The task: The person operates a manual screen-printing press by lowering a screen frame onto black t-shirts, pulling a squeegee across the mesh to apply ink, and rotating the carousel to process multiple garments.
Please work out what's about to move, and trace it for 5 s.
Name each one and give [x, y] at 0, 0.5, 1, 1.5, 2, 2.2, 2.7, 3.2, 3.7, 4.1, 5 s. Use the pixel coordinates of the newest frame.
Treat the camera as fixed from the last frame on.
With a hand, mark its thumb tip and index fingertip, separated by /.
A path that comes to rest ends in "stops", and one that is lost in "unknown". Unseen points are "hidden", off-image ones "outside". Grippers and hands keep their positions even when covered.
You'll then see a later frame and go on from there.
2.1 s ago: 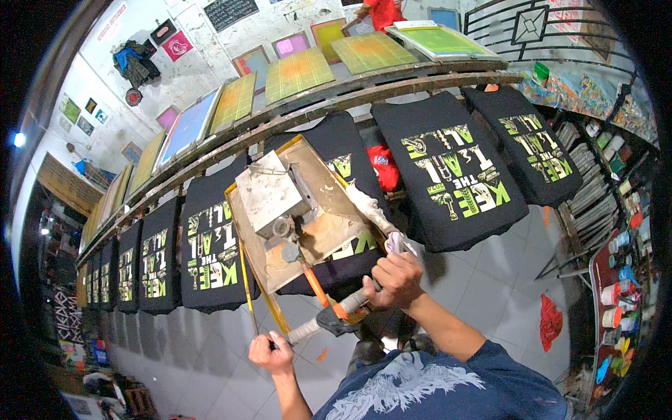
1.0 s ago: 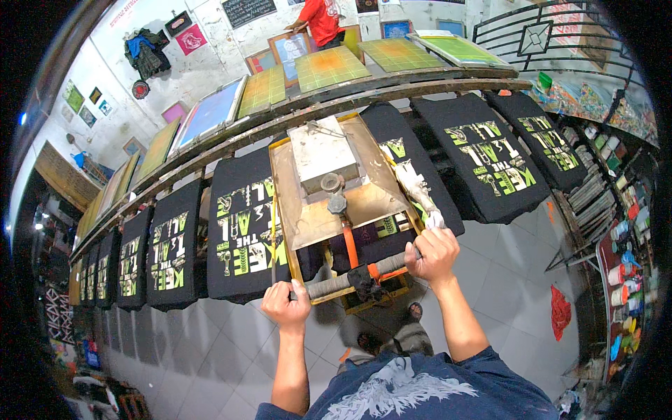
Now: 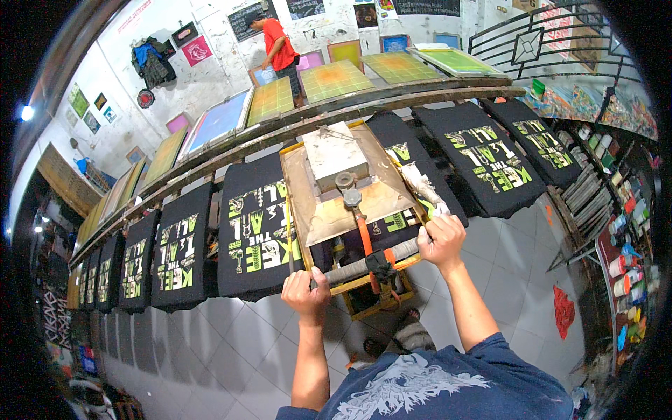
yellow-framed flash dryer with metal hood: [346, 187] [349, 188] [349, 190] [356, 190] [360, 202] [356, 193] [348, 193] [336, 204] [374, 224] [413, 236] [448, 219]
left hand: [312, 269]/[312, 284] [311, 267]/[310, 283] [307, 267]/[308, 280] [318, 260]/[316, 273] [319, 257]/[316, 267] [312, 254]/[310, 265] [310, 258]/[309, 267] [318, 262]/[315, 271] [318, 287]/[315, 298] [366, 313]/[357, 326] [455, 297]/[446, 307]
right hand: [422, 229]/[432, 236] [421, 229]/[427, 232] [417, 228]/[428, 235] [422, 220]/[430, 225] [416, 216]/[425, 217] [411, 216]/[421, 218] [412, 223]/[422, 227] [419, 222]/[428, 228] [435, 284]/[445, 293] [484, 311]/[491, 322] [533, 254]/[533, 261]

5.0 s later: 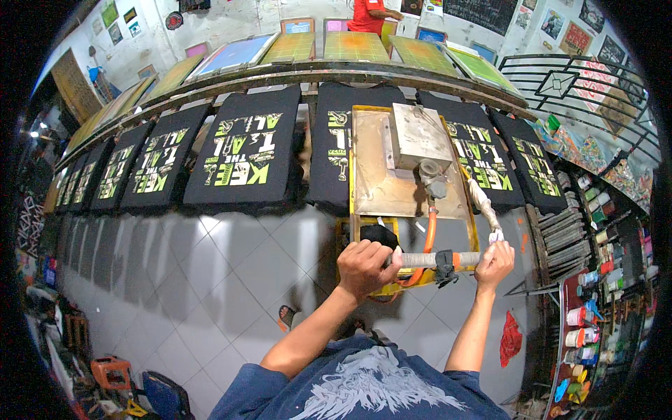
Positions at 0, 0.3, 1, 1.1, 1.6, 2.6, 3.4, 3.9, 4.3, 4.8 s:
yellow-framed flash dryer with metal hood: [412, 176] [415, 175] [430, 177] [431, 177] [429, 176] [413, 175] stops
left hand: [397, 251]/[387, 259] [390, 249]/[381, 257] [383, 249]/[375, 254] [382, 249]/[375, 254] [383, 249]/[375, 254] [391, 250]/[383, 255] [392, 250]/[383, 255] [391, 250]/[383, 254] [390, 251]/[382, 255] [365, 236]/[354, 246]
right hand: [491, 245]/[490, 254] [488, 245]/[487, 255] [480, 247]/[482, 254] [480, 247]/[482, 254] [479, 246]/[481, 254] [488, 244]/[487, 253] [487, 243]/[487, 253] [489, 243]/[487, 254] [488, 244]/[487, 254] [470, 245]/[471, 254]

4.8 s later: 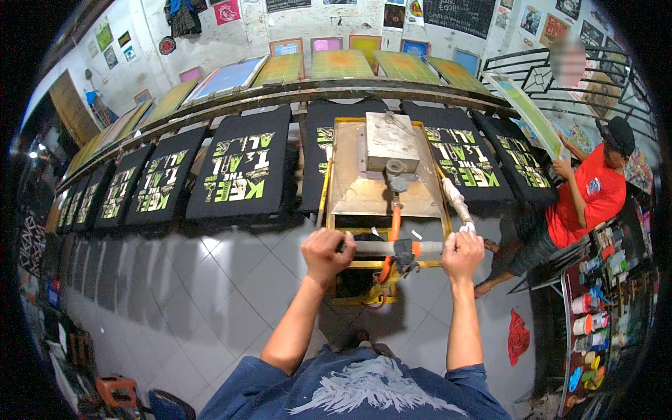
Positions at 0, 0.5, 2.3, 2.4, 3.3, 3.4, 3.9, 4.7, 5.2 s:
yellow-framed flash dryer with metal hood: [386, 176] [353, 193] [318, 178] [317, 178] [297, 177] [297, 177] [292, 177] [281, 201] [244, 205]
left hand: [348, 234]/[340, 244] [309, 270]/[299, 284] [239, 244]/[240, 254] [240, 245]/[241, 255] [262, 253]/[258, 254] [263, 254]/[258, 255] [267, 249]/[262, 255] [255, 279]/[251, 289] [228, 309]/[227, 321]
right hand: [451, 236]/[454, 245] [420, 259]/[427, 266] [353, 250]/[366, 262] [355, 250]/[367, 262] [385, 248]/[386, 257] [387, 249]/[387, 258] [389, 246]/[392, 256] [378, 256]/[389, 267] [339, 257]/[351, 259]

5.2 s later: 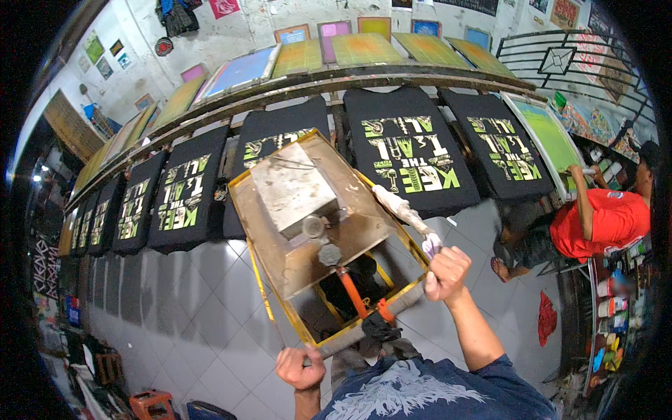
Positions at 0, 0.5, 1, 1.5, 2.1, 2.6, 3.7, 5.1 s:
yellow-framed flash dryer with metal hood: [313, 226] [295, 182] [269, 157] [264, 161] [274, 157] [277, 156] [279, 158] [269, 160]
left hand: [310, 344]/[309, 357] [244, 297]/[248, 304] [205, 235]/[206, 243] [198, 220]/[202, 226] [196, 222]/[201, 229] stops
right hand: [427, 274]/[440, 275] [368, 241]/[384, 248] [309, 219]/[321, 233] [291, 212]/[305, 223] [395, 198]/[419, 189] [403, 193]/[420, 189] [400, 192]/[417, 172] [275, 231]/[281, 201]

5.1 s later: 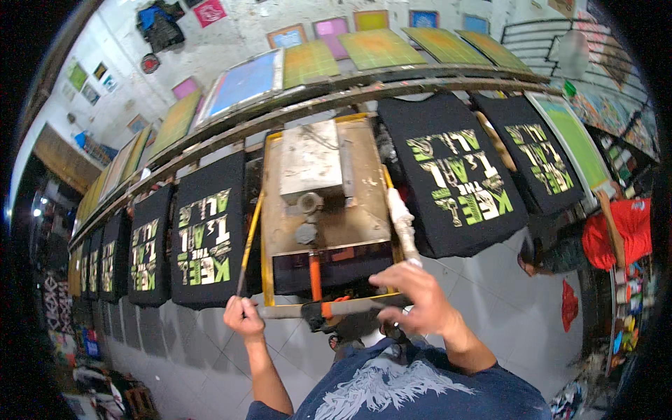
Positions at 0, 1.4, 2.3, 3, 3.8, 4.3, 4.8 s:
yellow-framed flash dryer with metal hood: [320, 205] [261, 244] [250, 216] [245, 214] [250, 208] [237, 221] [243, 219]
left hand: [244, 299]/[252, 304] [248, 346]/[251, 355] [221, 279]/[224, 288] [223, 276]/[226, 284] [225, 276]/[227, 288] [237, 272]/[239, 277] [235, 268]/[235, 275]
right hand: [377, 317]/[376, 280] [338, 325]/[352, 330] [304, 258]/[315, 264] [273, 242]/[265, 222] [277, 206]/[266, 201] [319, 224]/[322, 208] [331, 206]/[347, 193]

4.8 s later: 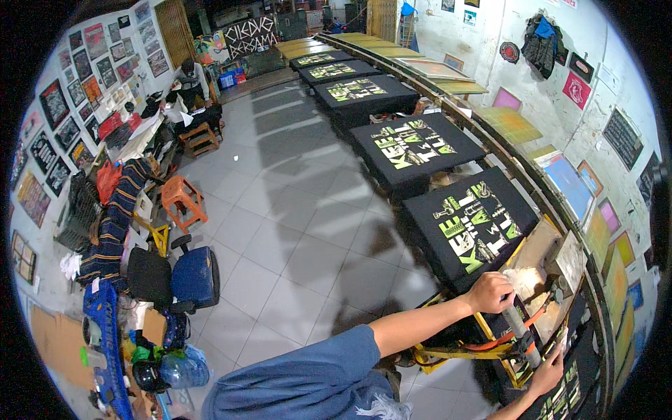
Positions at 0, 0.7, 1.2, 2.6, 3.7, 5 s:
yellow-framed flash dryer with metal hood: [541, 281] [543, 290] [552, 311] [564, 319] [567, 324] [531, 376]
left hand: [511, 293]/[504, 294] [501, 288]/[506, 283] [497, 304]/[508, 287] [520, 294]/[527, 296] [518, 289]/[523, 292] [457, 379]/[466, 354]
right hand: [559, 344]/[559, 347] [534, 360]/[539, 367] [514, 385]/[525, 394] [529, 394]/[517, 409] [529, 396]/[519, 406] outside

